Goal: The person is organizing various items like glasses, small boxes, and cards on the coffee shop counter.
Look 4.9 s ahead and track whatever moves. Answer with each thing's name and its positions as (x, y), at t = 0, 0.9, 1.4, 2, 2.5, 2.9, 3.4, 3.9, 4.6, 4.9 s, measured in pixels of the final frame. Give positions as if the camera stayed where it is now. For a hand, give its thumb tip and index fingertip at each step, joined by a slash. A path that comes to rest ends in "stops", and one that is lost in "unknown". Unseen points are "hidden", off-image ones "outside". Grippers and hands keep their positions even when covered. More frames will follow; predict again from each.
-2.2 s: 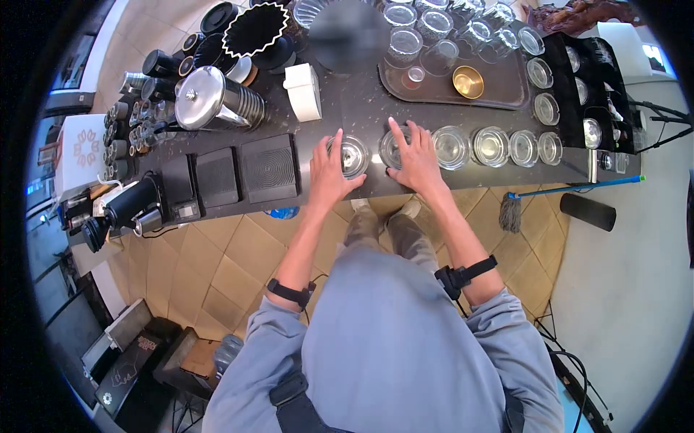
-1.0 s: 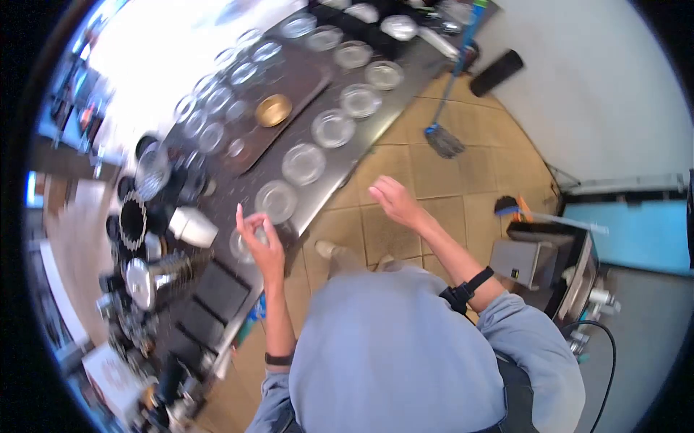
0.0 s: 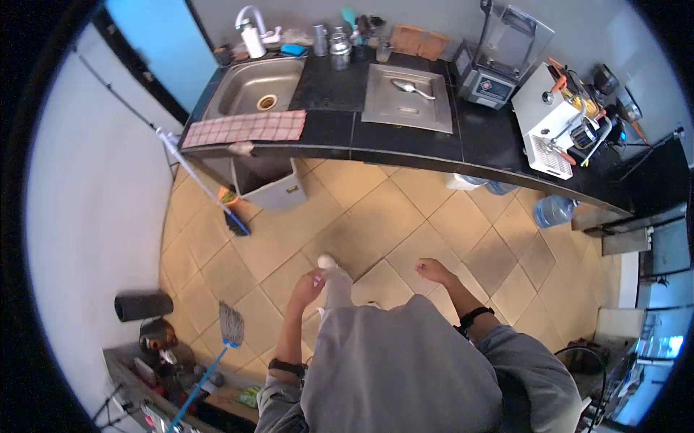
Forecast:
metal ice scoop: (409, 88) (402, 95) (397, 96) (446, 90) (465, 97) (452, 78) (455, 84) (417, 78) (400, 87) (403, 89)
steel sliding ice bin lid: (406, 109) (399, 122) (398, 128) (408, 109) (413, 90) (406, 79) (405, 93) (402, 112) (402, 120) (407, 118)
left hand: (323, 279)/(324, 271) (413, 88)/(417, 80) (413, 87)/(418, 79) (424, 78)/(428, 71) (436, 77)/(439, 75) (427, 70)/(431, 66) (419, 78)/(423, 74) (420, 87)/(417, 86) (420, 92)/(417, 91) (421, 89)/(421, 87)
right hand: (417, 269)/(416, 268) (432, 72)/(434, 66) (426, 72)/(427, 70) (467, 71)/(470, 70) (488, 84)/(490, 84) (478, 67)/(480, 69) (473, 67)/(465, 70) (438, 62)/(438, 65) (424, 69)/(425, 69) (426, 74)/(426, 71)

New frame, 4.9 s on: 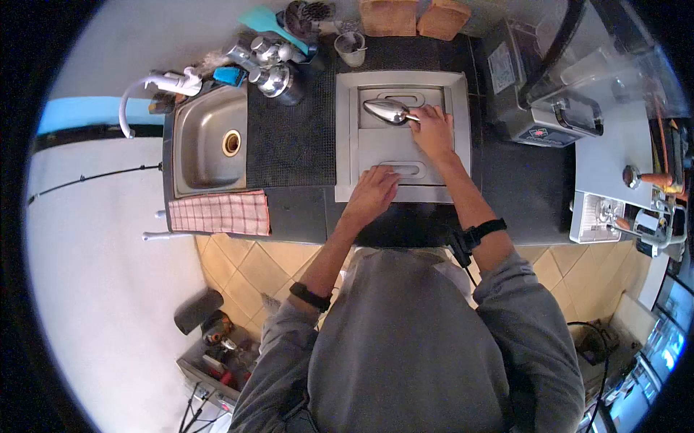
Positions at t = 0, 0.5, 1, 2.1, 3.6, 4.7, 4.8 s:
metal ice scoop: (389, 111) (409, 121) (409, 121) hidden hidden hidden hidden
steel sliding ice bin lid: (400, 158) (423, 165) (423, 165) hidden hidden hidden hidden
left hand: (396, 187)/(397, 178) (315, 280)/(316, 275) (409, 389)/(408, 385) (464, 377)/(461, 376) (519, 355)/(512, 351) (610, 349)/(608, 348) (610, 369)/(608, 368)
right hand: (411, 123)/(412, 115) (351, 220)/(348, 216) (366, 373)/(365, 371) (389, 414)/(388, 412) (485, 404)/(483, 402) (575, 397)/(575, 395) (578, 398)/(579, 396)

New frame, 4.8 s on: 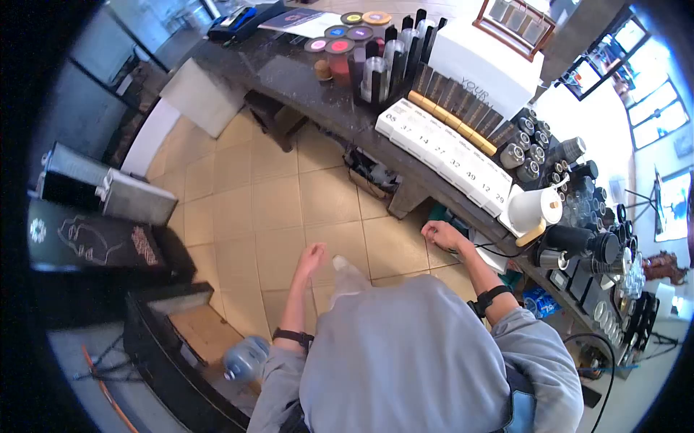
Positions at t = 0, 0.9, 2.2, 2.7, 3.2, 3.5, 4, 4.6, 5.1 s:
white number card 05: (395, 114) (406, 92) (362, 92) (346, 89) (342, 83) (338, 82) (334, 102) (315, 121) hidden
white number card 37: (408, 123) (408, 123) (423, 96) (420, 92) (416, 81) (415, 80) (389, 100) (310, 95) (238, 93)
left hand: (322, 247)/(325, 246) (402, 93)/(405, 82) (344, 70)/(345, 66) (329, 65)/(344, 69) (328, 63)/(344, 65) (332, 63)/(342, 68) (332, 76)/(333, 86) (303, 86)/(320, 102) (248, 98)/(250, 101)
right hand: (430, 237)/(424, 236) (405, 116)/(403, 119) (411, 94)/(405, 110) (407, 89)/(409, 111) (399, 84)/(418, 90) (396, 84)/(410, 92) (375, 98)/(390, 107) (292, 111)/(310, 117) (237, 116)/(258, 106)

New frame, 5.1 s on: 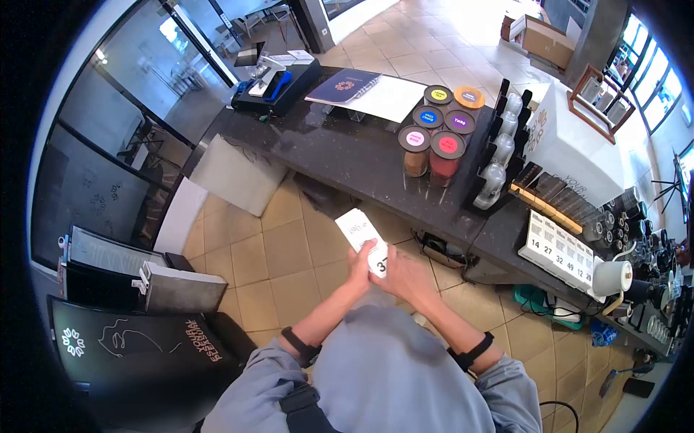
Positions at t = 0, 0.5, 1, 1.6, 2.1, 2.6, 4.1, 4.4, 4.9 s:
white number card 37: (363, 240) (338, 177) (320, 131) (311, 120) stops
white number card 14: (537, 233) (537, 233) (537, 233) (537, 233) (537, 233) (537, 233) (536, 213) (526, 216) (523, 220)
white number card 27: (550, 240) (550, 240) (550, 240) (550, 240) (550, 240) (550, 240) (549, 221) (546, 220) (545, 226)
left hand: (373, 241)/(371, 240) (331, 175)/(329, 174) (309, 121)/(314, 118) (299, 109)/(304, 106) (306, 103)/(311, 101) (361, 156)/(367, 154) (559, 213)/(553, 206) (551, 215)/(546, 209) (545, 209)/(541, 206)
right hand: (370, 273)/(394, 254) (323, 188)/(343, 185) (305, 128)/(317, 124) (300, 116)/(311, 114) (326, 131)/(332, 136) (407, 311)/(404, 317) (574, 234)/(573, 231) (561, 221)/(570, 208) (561, 215)/(570, 206)

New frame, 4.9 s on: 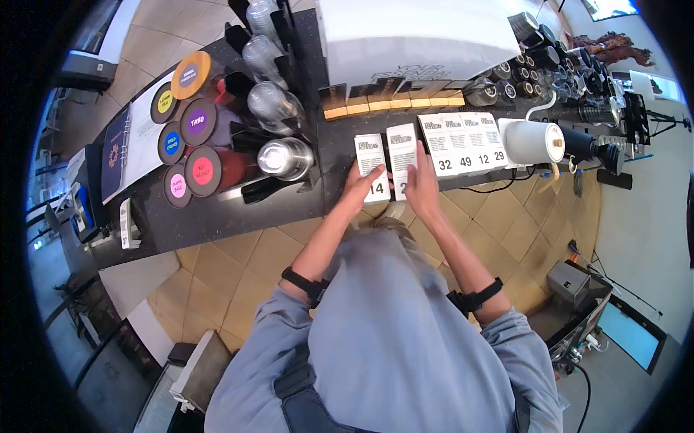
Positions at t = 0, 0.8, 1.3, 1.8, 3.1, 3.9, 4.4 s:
white number card 37: (128, 223) (128, 223) (128, 223) (128, 223) (135, 238) (130, 236) (126, 223)
white number card 14: (372, 168) (365, 229) hidden hidden hidden hidden hidden
white number card 27: (403, 161) (376, 225) (317, 322) (227, 342) (146, 237) (134, 234) (133, 224)
left hand: (384, 166)/(380, 157) (371, 222)/(368, 214) (306, 329)/(309, 316) (218, 352)/(221, 340) (122, 249)/(123, 241) (120, 244)/(121, 234) (114, 257)/(108, 250)
right hand: (411, 168)/(422, 142) (382, 241)/(384, 218) (322, 337)/(309, 318) (226, 357)/(224, 346) (137, 239)/(142, 234) (126, 236)/(130, 223) (137, 248)/(142, 232)

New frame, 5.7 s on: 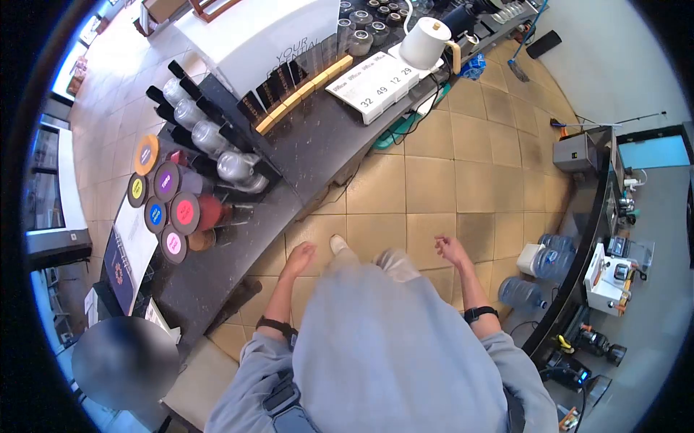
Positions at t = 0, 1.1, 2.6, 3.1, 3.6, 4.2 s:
white number card 32: (355, 93) (359, 117) (344, 159) (363, 173) (395, 197) (375, 307)
white number card 49: (371, 83) (371, 83) (353, 148) (385, 158) (417, 173) (387, 295)
left hand: (313, 250)/(316, 251) (372, 97)/(353, 105) (331, 143)/(336, 144) (358, 161)/(367, 149) (397, 192)/(386, 189) (377, 317)/(368, 304)
right hand: (437, 241)/(434, 239) (434, 117)/(444, 120) (350, 143)/(350, 139) (390, 147)/(384, 146) (423, 163)/(415, 165) (389, 294)/(378, 290)

